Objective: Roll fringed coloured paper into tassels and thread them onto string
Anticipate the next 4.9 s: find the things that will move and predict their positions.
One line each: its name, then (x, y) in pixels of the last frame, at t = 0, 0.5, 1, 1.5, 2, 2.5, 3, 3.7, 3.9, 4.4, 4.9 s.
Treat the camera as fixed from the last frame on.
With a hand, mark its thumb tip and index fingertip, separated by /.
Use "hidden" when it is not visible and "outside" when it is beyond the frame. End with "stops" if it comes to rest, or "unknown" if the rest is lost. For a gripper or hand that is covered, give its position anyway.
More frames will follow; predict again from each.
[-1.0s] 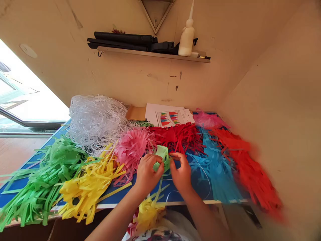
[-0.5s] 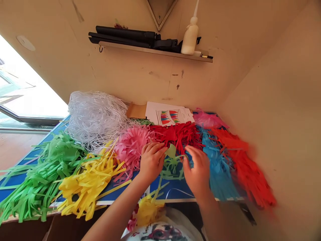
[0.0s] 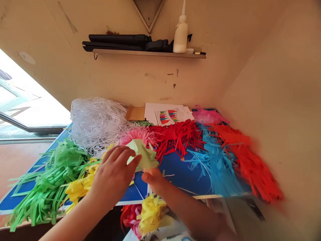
light green fringed paper sheet: (142, 155) (170, 165) (170, 167) (171, 167) (172, 166) (170, 163) (169, 163) (170, 161) (170, 159) (169, 163) (169, 162)
left hand: (140, 161)/(142, 158) (166, 171)/(171, 170) (164, 172)/(162, 174) (164, 161)/(160, 163) (164, 160)/(163, 160) (163, 165)/(165, 165) (163, 159)/(159, 163) (164, 163)/(164, 162) (162, 163)/(163, 161) (160, 164)/(161, 165) (160, 159)/(158, 162)
right hand: (140, 176)/(134, 152) (189, 169)/(191, 159) (178, 169)/(177, 172) (179, 165)/(180, 168) (180, 164)/(180, 162) (175, 169)/(177, 166) (177, 160)/(180, 165) (177, 163)/(177, 163) (178, 160)/(179, 163) (176, 161)/(177, 162) (178, 158)/(179, 160)

